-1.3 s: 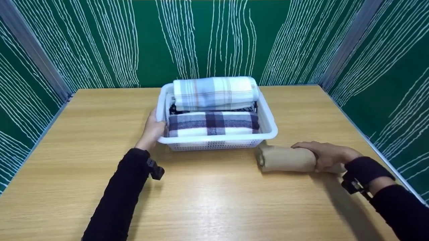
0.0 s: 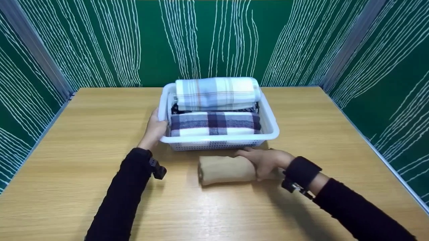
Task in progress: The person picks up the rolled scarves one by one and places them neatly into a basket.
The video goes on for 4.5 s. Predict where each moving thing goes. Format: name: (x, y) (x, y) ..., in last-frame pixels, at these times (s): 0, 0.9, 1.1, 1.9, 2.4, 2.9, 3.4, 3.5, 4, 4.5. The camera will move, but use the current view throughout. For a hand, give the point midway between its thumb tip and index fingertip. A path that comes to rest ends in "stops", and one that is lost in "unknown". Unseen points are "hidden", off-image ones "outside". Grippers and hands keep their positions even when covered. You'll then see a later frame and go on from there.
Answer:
rolled tan scarf: (241, 169) (225, 170) stops
right hand: (255, 168) (240, 168) (245, 166) (270, 157) (262, 156) (265, 153) (265, 150) (264, 151) (263, 161) (263, 160)

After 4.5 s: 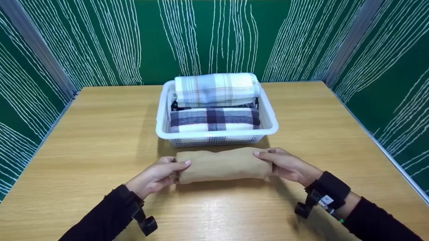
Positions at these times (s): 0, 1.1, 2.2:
rolled tan scarf: (224, 165) (219, 109) (216, 106)
left hand: (198, 161) (186, 105) (187, 103)
right hand: (261, 155) (262, 106) (255, 100)

